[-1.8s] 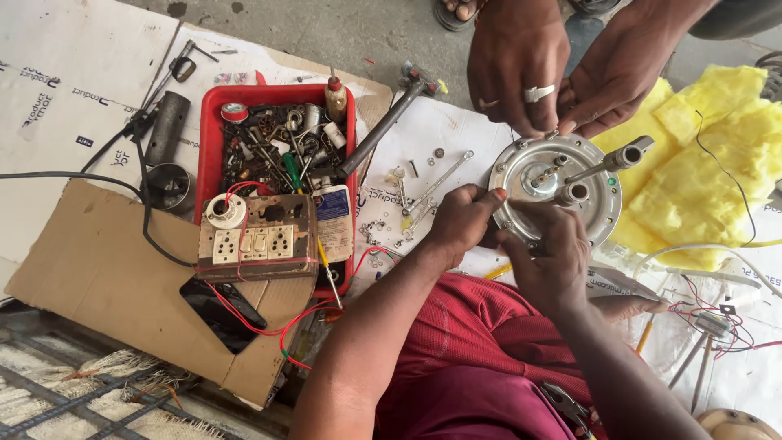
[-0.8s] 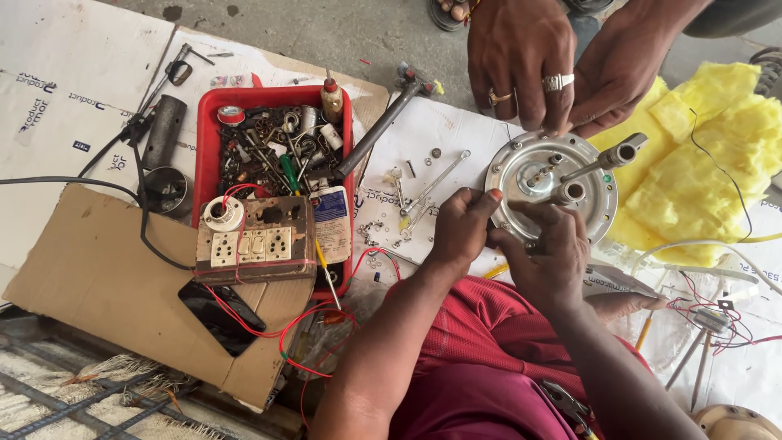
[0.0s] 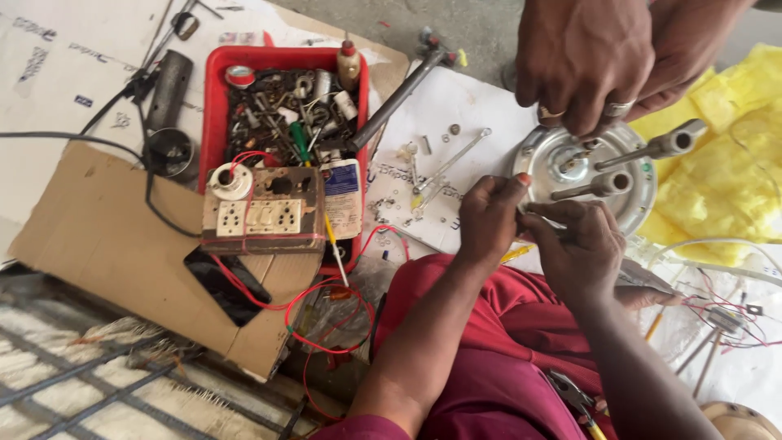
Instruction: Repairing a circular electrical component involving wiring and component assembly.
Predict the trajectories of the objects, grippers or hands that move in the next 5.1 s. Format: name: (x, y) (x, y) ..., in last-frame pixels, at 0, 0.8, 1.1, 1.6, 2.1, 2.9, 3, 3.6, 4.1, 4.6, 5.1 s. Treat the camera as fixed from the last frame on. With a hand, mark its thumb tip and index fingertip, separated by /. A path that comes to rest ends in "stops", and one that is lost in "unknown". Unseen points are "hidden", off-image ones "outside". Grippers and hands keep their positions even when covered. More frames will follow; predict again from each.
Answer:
left hand: (522, 176)/(520, 193) (510, 180)/(510, 192) (515, 180)/(512, 196) (513, 178)/(514, 201) (511, 178)/(517, 205) (511, 178)/(521, 202) (510, 178)/(519, 202) (510, 177)/(513, 207) (508, 177)/(506, 204) (509, 177)/(510, 206) (509, 187)/(515, 217)
right hand: (528, 222)/(543, 213) (529, 232)/(550, 212) (685, 229)/(679, 175) (673, 227)/(658, 177) (672, 224)/(664, 176) (670, 221)/(668, 175) (665, 231)/(648, 183) (597, 230)/(604, 209) (524, 210)/(536, 213) (527, 216)/(533, 210) (522, 219)/(535, 215)

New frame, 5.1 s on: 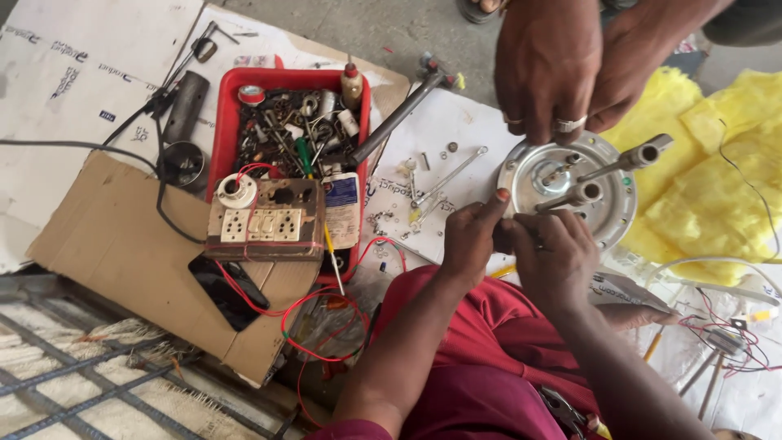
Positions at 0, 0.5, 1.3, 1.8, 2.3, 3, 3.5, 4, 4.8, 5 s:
small steel nut: hidden hidden hidden hidden hidden hidden (436, 224) (483, 204) (497, 190) (494, 183)
left hand: (499, 193)/(505, 222) (376, 218)/(378, 212) (385, 225)/(373, 231) (384, 220)/(373, 225) (386, 219)/(376, 224) (398, 230)/(389, 209) (424, 224)/(427, 216) (478, 204)/(486, 193) (495, 189)/(486, 175) (497, 181)/(488, 173)
right hand: (508, 224)/(521, 220) (635, 312)/(623, 298) (616, 325)/(603, 304) (617, 323)/(605, 301) (648, 324)/(646, 311) (530, 240)/(530, 232) (561, 268)/(554, 258) (576, 307)/(575, 300) (530, 240)/(536, 226) (496, 213)/(517, 192)

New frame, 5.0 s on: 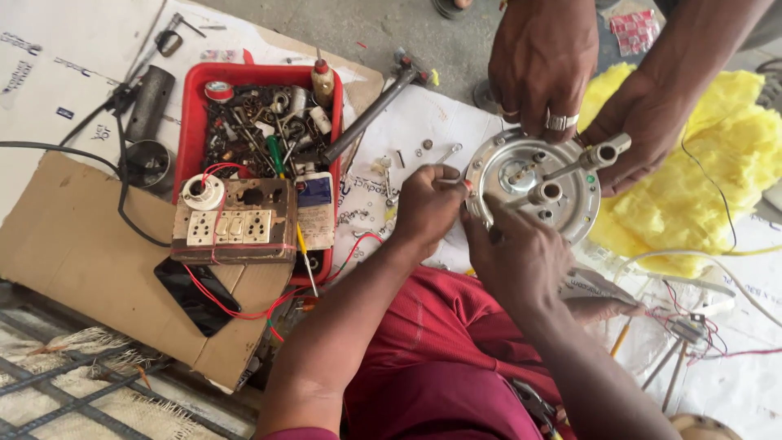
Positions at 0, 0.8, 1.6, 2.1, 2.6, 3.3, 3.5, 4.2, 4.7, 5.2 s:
left hand: (469, 183)/(461, 174) (405, 183)/(408, 177) (355, 264)/(344, 256) (350, 253)/(343, 246) (354, 253)/(349, 250) (358, 256)/(360, 255) (353, 256)/(349, 249) (355, 250)/(357, 251) (455, 201)/(459, 196) (463, 192)/(465, 186)
right hand: (467, 215)/(488, 194) (474, 203)/(474, 192) (465, 194)/(466, 185) (460, 188)/(463, 182) (461, 189)/(465, 184) (464, 187)/(464, 181) (464, 188)/(465, 182) (458, 186)/(463, 179) (466, 208)/(468, 187) (467, 201)/(471, 184)

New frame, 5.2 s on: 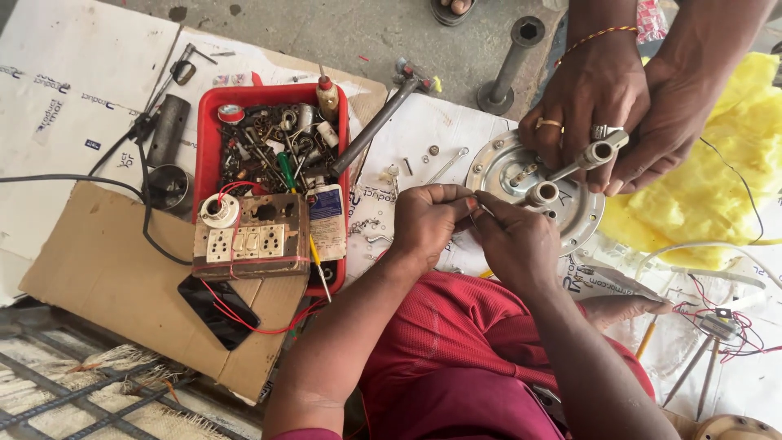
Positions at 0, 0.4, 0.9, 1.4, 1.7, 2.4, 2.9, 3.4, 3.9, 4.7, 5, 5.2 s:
left hand: (474, 202)/(476, 196) (479, 201)/(481, 202) (466, 192)/(470, 193) (465, 190)/(472, 192) (475, 194)/(479, 194) (477, 189)/(475, 190) (471, 186)/(474, 189) (476, 197)/(483, 183) (471, 193)/(473, 184) (472, 200)/(473, 179) (475, 198)/(474, 181) (475, 213)/(475, 180)
right hand: (478, 210)/(481, 194) (486, 212)/(487, 194) (495, 210)/(495, 189) (480, 201)/(484, 190) (499, 201)/(505, 185) (486, 203)/(493, 188) (477, 206)/(494, 177) (486, 209)/(494, 183) (526, 276)/(514, 259) (478, 199)/(477, 184) stops

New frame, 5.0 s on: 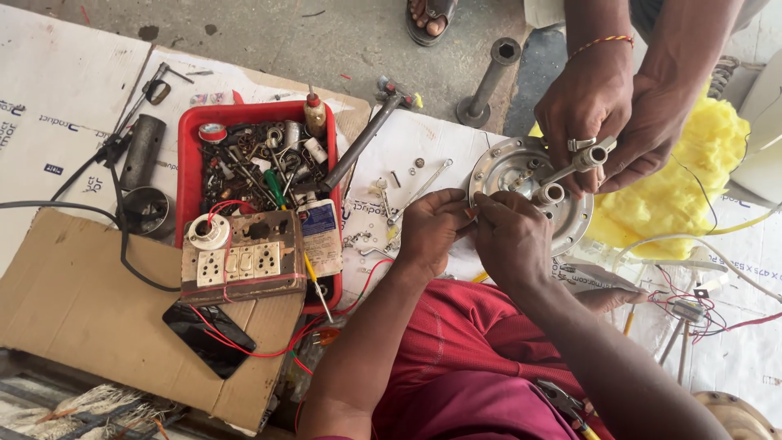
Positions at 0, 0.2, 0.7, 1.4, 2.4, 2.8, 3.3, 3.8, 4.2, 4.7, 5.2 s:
left hand: (472, 209)/(468, 193) (473, 223)/(470, 192) (479, 220)/(469, 189) (482, 217)/(464, 190) (480, 220)/(479, 197) (478, 224)/(478, 197) (479, 225)/(479, 199) (477, 227)/(478, 201) (478, 224)/(478, 196) (473, 223)/(477, 196) (484, 233)/(480, 201)
right hand: (481, 210)/(475, 196) (483, 208)/(476, 194) (477, 196)/(492, 196) (488, 218)/(506, 189) (474, 205)/(477, 196) (474, 196)/(494, 198) (478, 199)/(491, 203) (481, 210)/(481, 203) (479, 213)/(484, 205) (466, 214)/(487, 207) (484, 206)/(483, 201)

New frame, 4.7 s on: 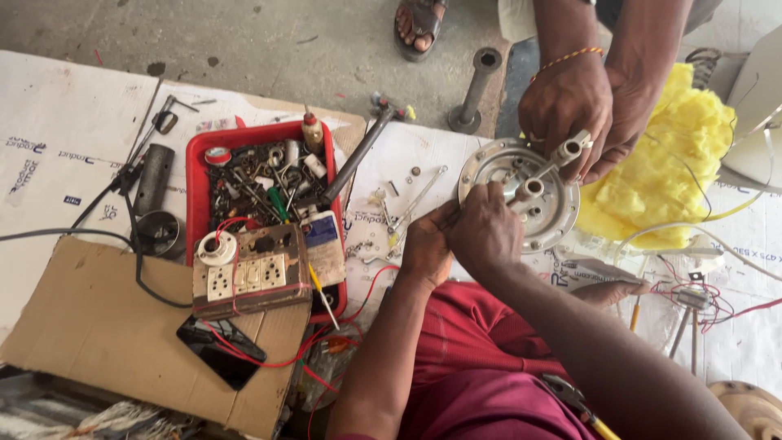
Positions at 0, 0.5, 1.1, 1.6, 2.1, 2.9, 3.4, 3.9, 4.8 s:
left hand: (463, 226)/(466, 200) (474, 235)/(468, 205) (475, 236)/(466, 203) (478, 235)/(474, 206) (443, 234)/(436, 208) (364, 260)/(351, 256) (355, 260)/(356, 260) (361, 265)/(361, 265) (490, 312)/(492, 302)
right hand: (454, 218)/(474, 210) (469, 208)/(469, 203) (466, 210)/(469, 211) (461, 248)/(457, 226) (510, 156)/(486, 142) (659, 391)/(635, 373) (603, 405)/(588, 371) (599, 401)/(588, 366) (510, 317)/(492, 307)

